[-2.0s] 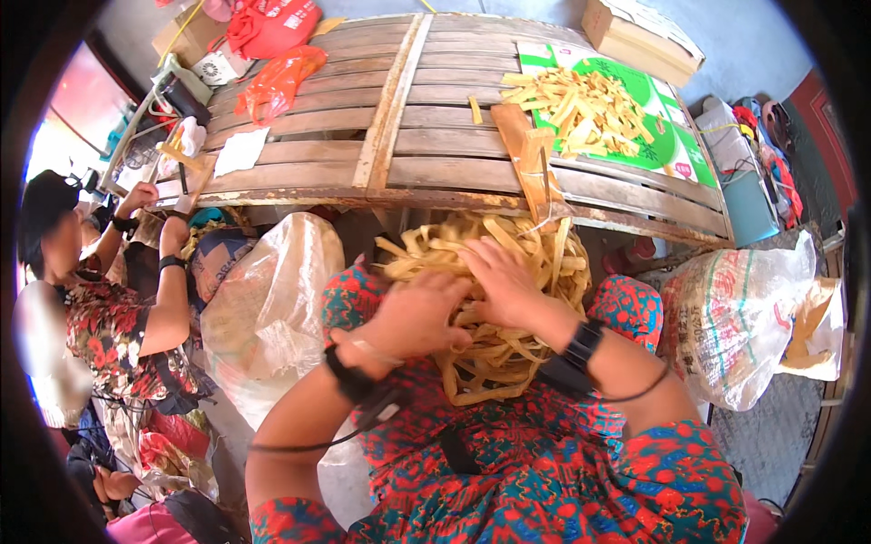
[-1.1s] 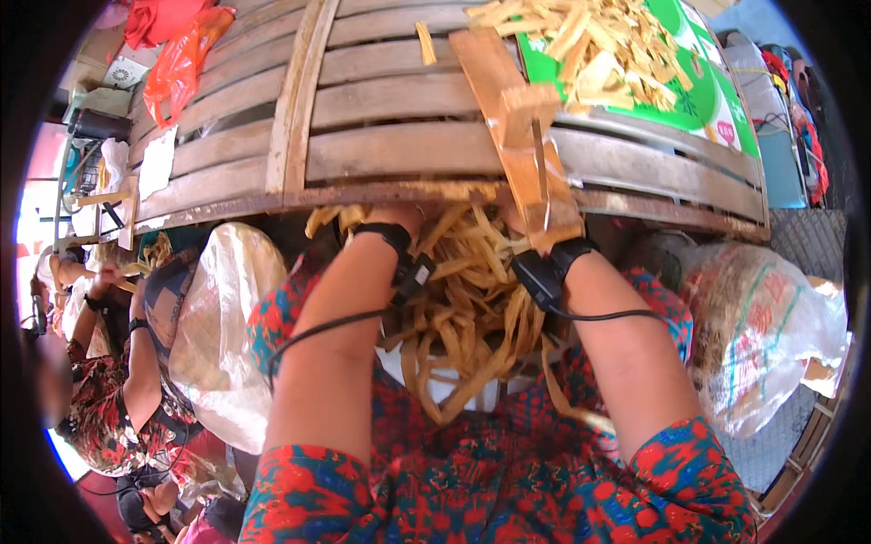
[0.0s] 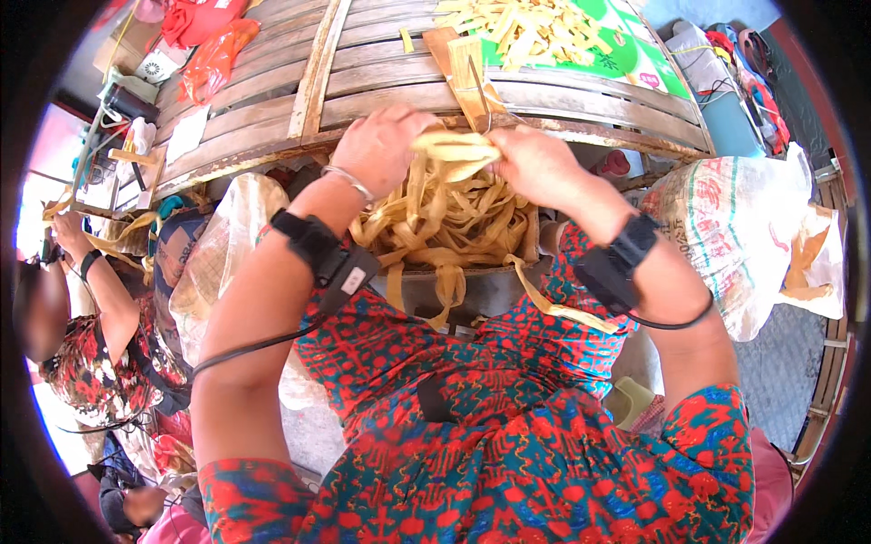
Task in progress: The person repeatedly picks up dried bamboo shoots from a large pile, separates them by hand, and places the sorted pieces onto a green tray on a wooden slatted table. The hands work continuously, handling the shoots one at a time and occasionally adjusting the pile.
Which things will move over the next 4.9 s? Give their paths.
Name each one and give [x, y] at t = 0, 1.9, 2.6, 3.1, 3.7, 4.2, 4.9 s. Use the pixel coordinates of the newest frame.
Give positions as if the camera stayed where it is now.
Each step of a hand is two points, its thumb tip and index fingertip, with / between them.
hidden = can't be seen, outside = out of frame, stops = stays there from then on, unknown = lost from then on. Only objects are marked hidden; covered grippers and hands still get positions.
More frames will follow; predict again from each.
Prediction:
tangled heap of long yellow dried strips: [446, 220] [446, 220] [446, 220] [446, 220] [446, 220] [446, 220] [440, 201]
long yellow dried strip: [456, 147] [502, 126] [355, 146] [762, 49] [832, 261] [530, 246] hidden
left hand: [408, 147]/[427, 123] [372, 267]/[386, 251] [340, 167]/[334, 174] unknown
right hand: [492, 166]/[497, 152] [526, 175]/[512, 193] [439, 247]/[439, 173] [566, 88]/[503, 128] unknown

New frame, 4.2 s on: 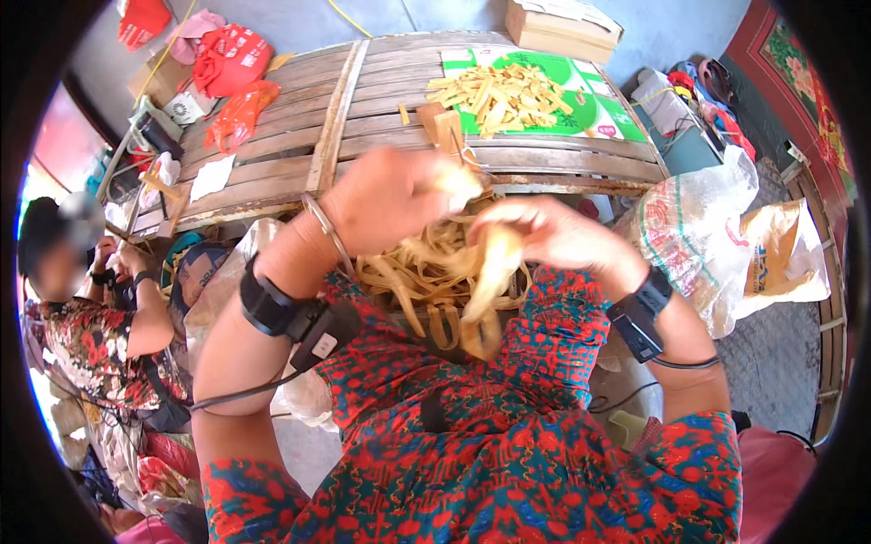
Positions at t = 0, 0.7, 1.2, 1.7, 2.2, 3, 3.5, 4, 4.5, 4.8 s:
tangled heap of long yellow dried strips: [435, 265] [430, 251] [414, 268] [428, 254] [486, 241] [440, 254] [435, 268] [441, 239] [472, 267] [458, 251]
left hand: [454, 198]/[465, 185] [426, 321]/[430, 310] [423, 326]/[417, 329] [419, 310]/[415, 313] [406, 307]/[408, 299] [415, 327]/[410, 332] [415, 330]/[412, 336] [410, 310]/[410, 311] [402, 310]/[402, 312] [405, 315]/[404, 316]
right hand: [504, 268]/[472, 233] [467, 289]/[454, 265] [425, 264]/[412, 237] [454, 265]/[442, 255] [593, 233]/[577, 223] [429, 279]/[429, 224] [441, 262]/[434, 239] [510, 262]/[478, 247] [580, 270]/[571, 264] [544, 276]/[532, 270]

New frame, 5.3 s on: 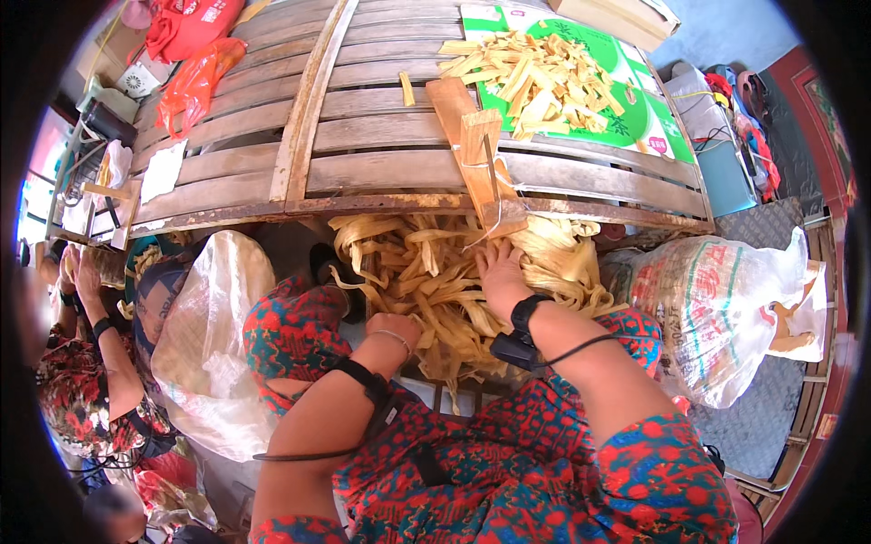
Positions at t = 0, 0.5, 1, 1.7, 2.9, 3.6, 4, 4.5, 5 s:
tangled heap of long yellow dried strips: [465, 283] [458, 280] [499, 274] [485, 297] stops
long yellow dried strip: hidden hidden hidden [429, 398] [694, 251] [496, 210] [485, 243] [473, 255] [540, 310]
left hand: [402, 342]/[401, 340] [406, 332]/[406, 327] [401, 338]/[402, 326] [439, 264]/[555, 160] [398, 345]/[376, 323] [495, 238]/[495, 194] [468, 251]/[470, 246] [462, 234]/[465, 227] [551, 339]/[550, 348]
right hand: [505, 297]/[483, 249] [512, 281]/[508, 276] [621, 265]/[601, 243] [457, 350]/[434, 329] [822, 215]/[811, 214] [513, 196]/[506, 192] [516, 226]/[528, 228] [480, 272]/[492, 267] [516, 251]/[538, 259]

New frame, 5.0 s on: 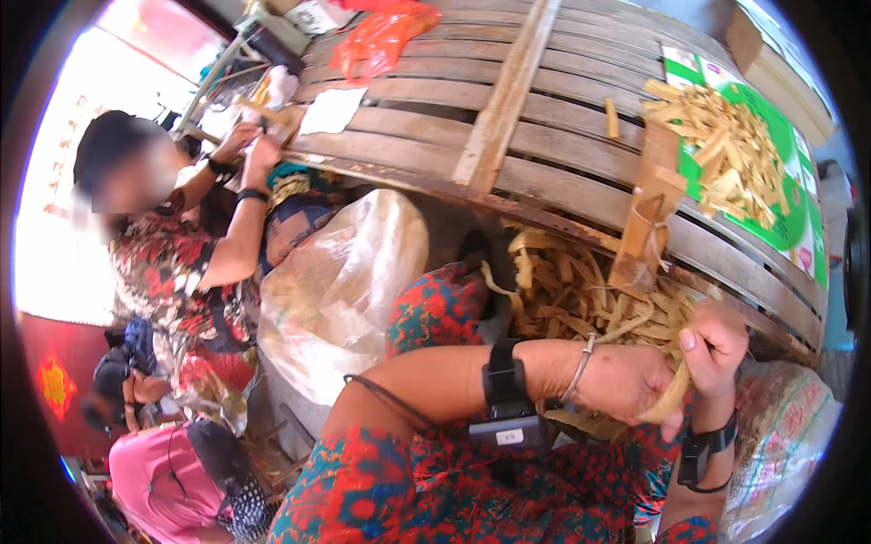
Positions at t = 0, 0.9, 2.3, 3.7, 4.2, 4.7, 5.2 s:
long yellow dried strip: [672, 392] [636, 278] [628, 344] [632, 253] [623, 308] [625, 305] [622, 289]
left hand: [668, 421]/[661, 427] [628, 297]/[634, 290] [643, 385]/[643, 389] [616, 237]/[615, 234] [641, 305]/[639, 320] [621, 300]/[637, 286] [621, 259]/[625, 260]
right hand: [680, 330]/[691, 344] [631, 292]/[629, 308] [645, 291]/[650, 306] [652, 262]/[654, 267] [630, 315]/[640, 315] [616, 300]/[612, 289] [640, 296]/[623, 325]

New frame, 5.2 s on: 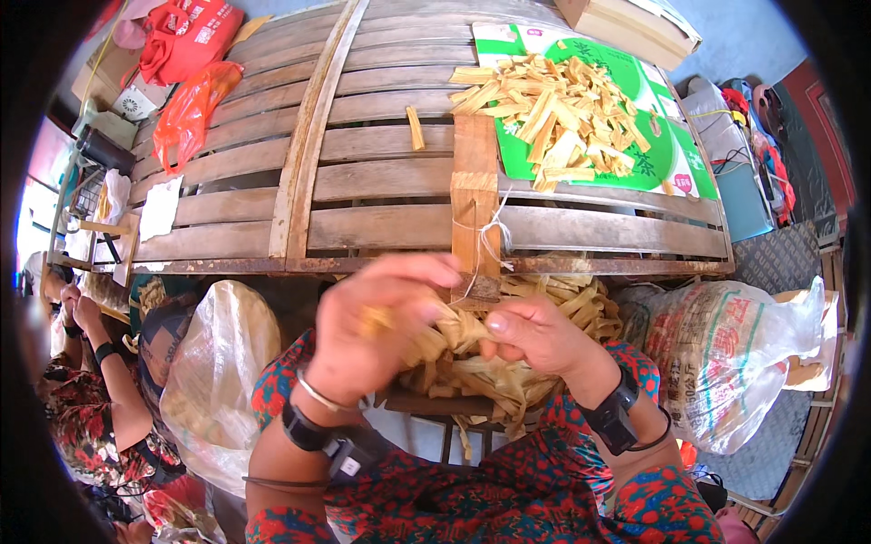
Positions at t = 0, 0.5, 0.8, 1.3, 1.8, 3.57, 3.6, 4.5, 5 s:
long yellow dried strip: [456, 326] [467, 282] [503, 255] [456, 329] [454, 322] [463, 326] [464, 331] [451, 303] [470, 261]
left hand: [436, 305]/[442, 304] [442, 274]/[436, 271] [428, 245]/[429, 247] [483, 345]/[498, 320] [454, 327]/[463, 307] [471, 351]/[480, 326] [468, 345]/[478, 318] [418, 280]/[422, 275] [445, 258]/[444, 256]
right hand: [482, 321]/[479, 351] [491, 280]/[499, 282] [492, 255]/[509, 254] [476, 311]/[484, 331] [466, 322]/[469, 319] [463, 316]/[452, 337] [456, 319]/[441, 338] [492, 300]/[487, 341] [491, 257]/[500, 262]

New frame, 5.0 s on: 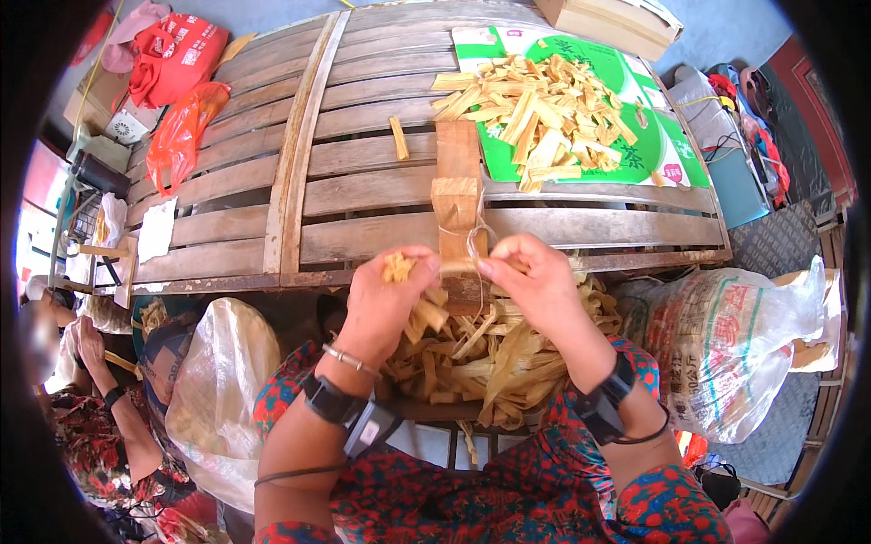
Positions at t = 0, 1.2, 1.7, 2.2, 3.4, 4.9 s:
long yellow dried strip: [459, 267] [451, 321] [431, 324] [460, 279] [481, 309] [454, 331]
left hand: [434, 265]/[433, 263] [443, 335]/[451, 309] [394, 299]/[402, 290] [432, 276]/[432, 272] [462, 332]/[460, 308] [444, 326]/[439, 314]
right hand: [480, 261]/[490, 266] [467, 313]/[463, 315] [483, 319]/[485, 369] [485, 272]/[488, 279] [499, 289]/[495, 296] [470, 325]/[472, 346]

